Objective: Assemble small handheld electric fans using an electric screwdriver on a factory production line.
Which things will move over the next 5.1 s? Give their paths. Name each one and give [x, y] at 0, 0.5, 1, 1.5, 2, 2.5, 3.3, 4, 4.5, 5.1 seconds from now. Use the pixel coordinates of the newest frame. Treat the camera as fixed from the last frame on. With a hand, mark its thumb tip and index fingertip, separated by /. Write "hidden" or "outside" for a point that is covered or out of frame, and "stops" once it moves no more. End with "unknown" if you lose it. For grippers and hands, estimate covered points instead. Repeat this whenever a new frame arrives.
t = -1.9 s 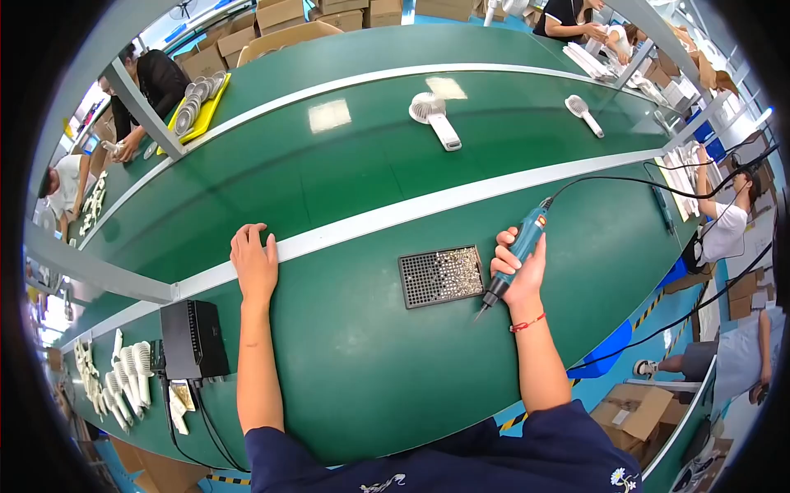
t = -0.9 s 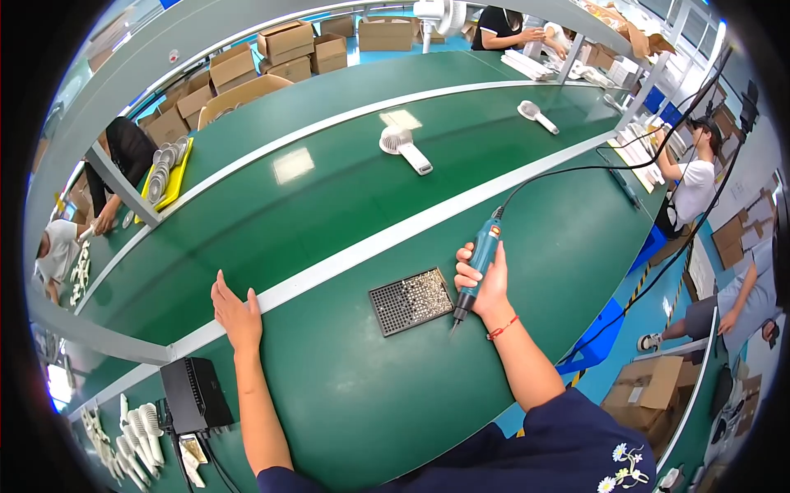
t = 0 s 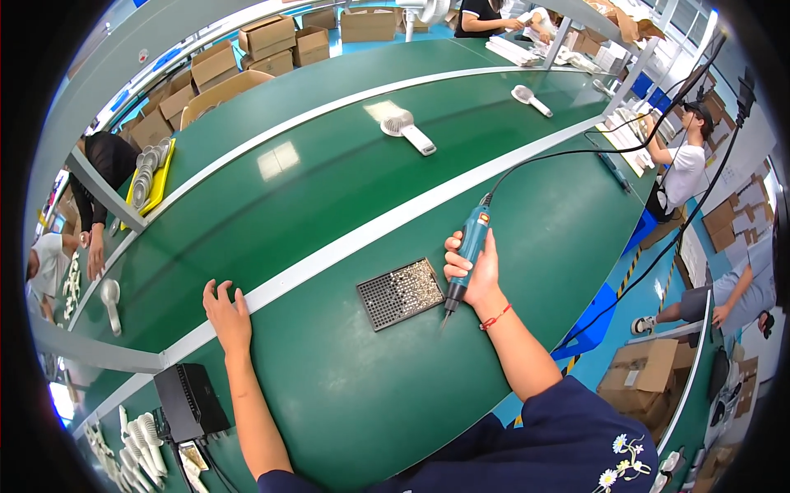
white handheld fan: [111, 303] [111, 303] [111, 303] [111, 303] [111, 303] [138, 281] [211, 283] [328, 352] [323, 354] [326, 372]
left hand: [236, 293]/[227, 285] [239, 290]/[227, 277] [236, 294]/[224, 282] [245, 289]/[227, 277] [219, 266]/[202, 257] [143, 309]/[136, 302] [208, 307]/[203, 276] [383, 390]/[392, 364] [323, 380]/[331, 329] [331, 391]/[315, 357]

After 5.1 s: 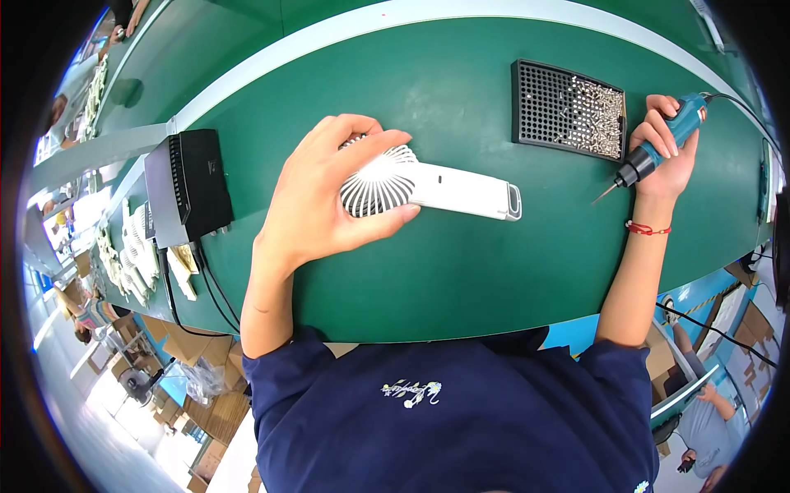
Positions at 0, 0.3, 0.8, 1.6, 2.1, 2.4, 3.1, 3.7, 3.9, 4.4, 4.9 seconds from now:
teal electric screwdriver: [663, 141] [663, 153] [724, 134] [712, 169] [706, 170] [699, 174] [681, 195] [671, 170] [673, 172] [713, 174] [720, 182]
white handheld fan: [423, 186] [427, 182] [482, 167] [379, 169] stops
left hand: [405, 206]/[402, 143] [410, 209]/[399, 143] [452, 196]/[465, 151] [511, 190]/[529, 147] [508, 201]/[513, 182] [505, 200]/[509, 188] [496, 187]/[511, 161] [495, 185]/[501, 157] [497, 184]/[500, 157] [501, 182]/[508, 155] [503, 179]/[508, 148]

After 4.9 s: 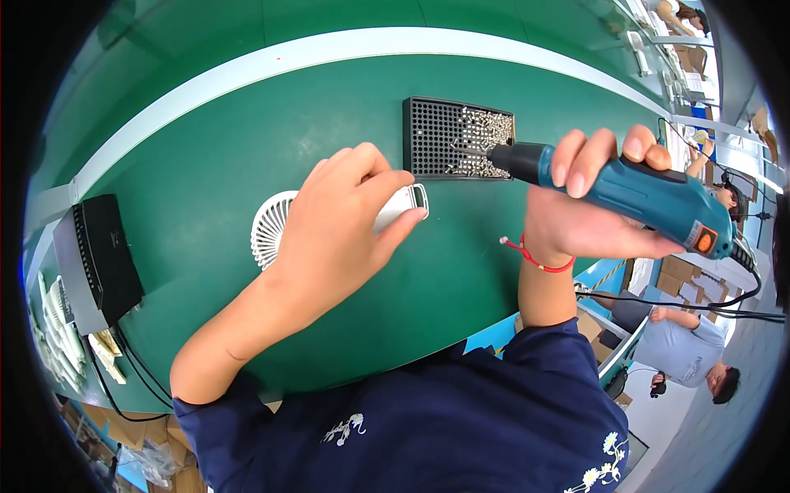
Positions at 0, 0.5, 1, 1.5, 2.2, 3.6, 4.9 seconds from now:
teal electric screwdriver: [617, 186] [623, 183] [617, 232] [598, 297] [591, 271] [576, 269] [588, 178]
left hand: [401, 216]/[404, 187] [410, 214]/[416, 182] [421, 236]/[425, 221] [405, 241]/[416, 215] [404, 237]/[417, 215] unknown
right hand: [687, 260]/[658, 154] [693, 242]/[669, 160] [711, 255]/[683, 217] [662, 356]/[616, 268] [654, 340]/[588, 231] [647, 331]/[587, 229] [641, 184]/[615, 162]

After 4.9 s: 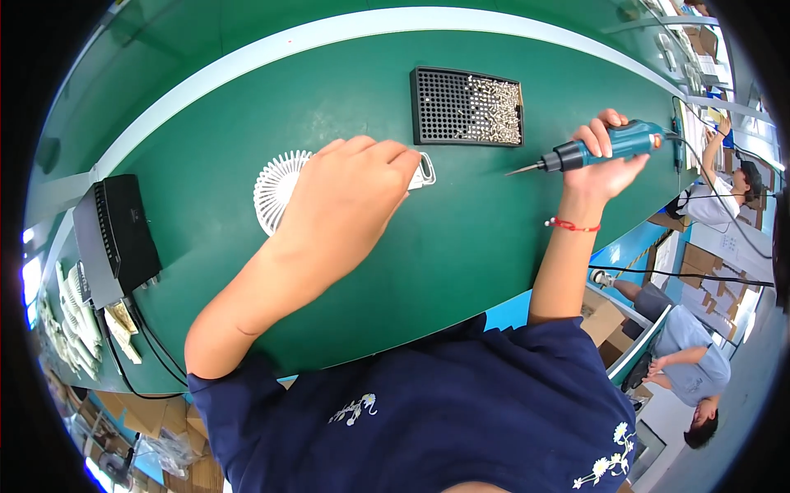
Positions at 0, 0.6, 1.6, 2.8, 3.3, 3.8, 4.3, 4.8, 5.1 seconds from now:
teal electric screwdriver: [601, 145] [564, 121] [558, 111] [563, 117] [575, 121] [588, 139] [576, 124] stops
white handheld fan: [286, 191] [470, 158] outside stops
white handheld fan: hidden hidden hidden hidden hidden hidden hidden [91, 93] [91, 75]
left hand: [394, 184]/[402, 165] [363, 199]/[396, 160] [292, 44]/[290, 7] [325, 136]/[331, 126] [205, 416]/[259, 126] unknown
right hand: [655, 151]/[627, 127] [598, 119]/[576, 100] [591, 111]/[565, 92] [595, 115]/[572, 98] [604, 121]/[581, 103] [614, 119]/[595, 106] [609, 112]/[590, 101] [604, 115]/[586, 104] [609, 118]/[589, 107]

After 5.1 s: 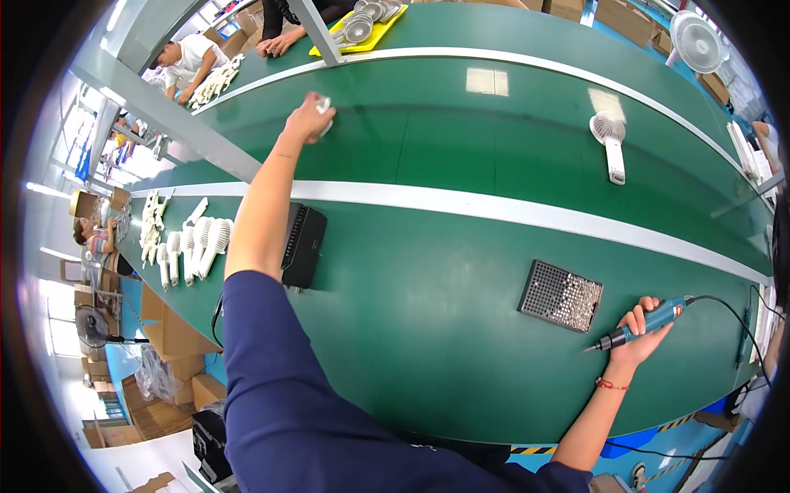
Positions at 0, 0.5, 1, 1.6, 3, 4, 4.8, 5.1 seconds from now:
teal electric screwdriver: [644, 323] [645, 316] [650, 347] [638, 310] [608, 329] [615, 338] [587, 313] [588, 312]
white handheld fan: [323, 116] [431, 265] [456, 293] [420, 306] [423, 296] [418, 298] [430, 301] [430, 299]
left hand: [334, 115]/[319, 102] [426, 268]/[426, 243] [454, 318]/[460, 287] [485, 338]/[501, 310] [508, 321]/[513, 313] [510, 337]/[510, 323] [501, 329]/[511, 312] [502, 328]/[509, 312]
right hand: [671, 316]/[657, 305] [678, 307]/[661, 299] [693, 350]/[673, 329] [686, 358]/[662, 283] [674, 340]/[646, 310] [692, 336]/[656, 317] [641, 370]/[566, 277] [647, 361]/[571, 277]

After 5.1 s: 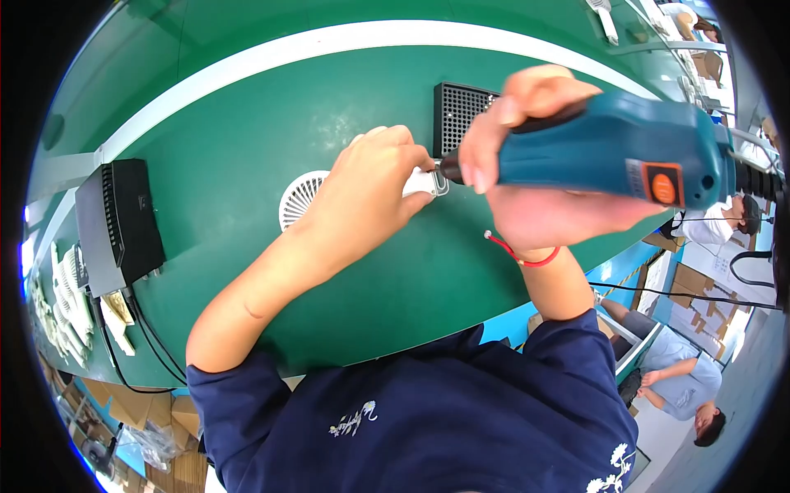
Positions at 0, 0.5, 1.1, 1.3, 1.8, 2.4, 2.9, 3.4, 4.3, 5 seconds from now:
teal electric screwdriver: [590, 150] [624, 162] [641, 197] [636, 205] [630, 234] [639, 223] [628, 255] [606, 261] [594, 239] [580, 240]
left hand: [420, 195]/[423, 170] [417, 198]/[422, 172] [439, 199]/[444, 172] [450, 209]/[452, 192] [440, 202]/[442, 193] [442, 204]/[441, 191] [432, 209]/[440, 193] [400, 208]/[413, 172] [401, 207]/[407, 177] [403, 206]/[405, 178]
right hand: [682, 220]/[554, 93] [679, 232]/[639, 123] [722, 244]/[698, 170] [722, 242]/[693, 176] [700, 291]/[653, 197] [711, 282]/[688, 199] [684, 324]/[638, 218] [670, 321]/[595, 220] [650, 313]/[586, 196] [637, 322]/[552, 196]

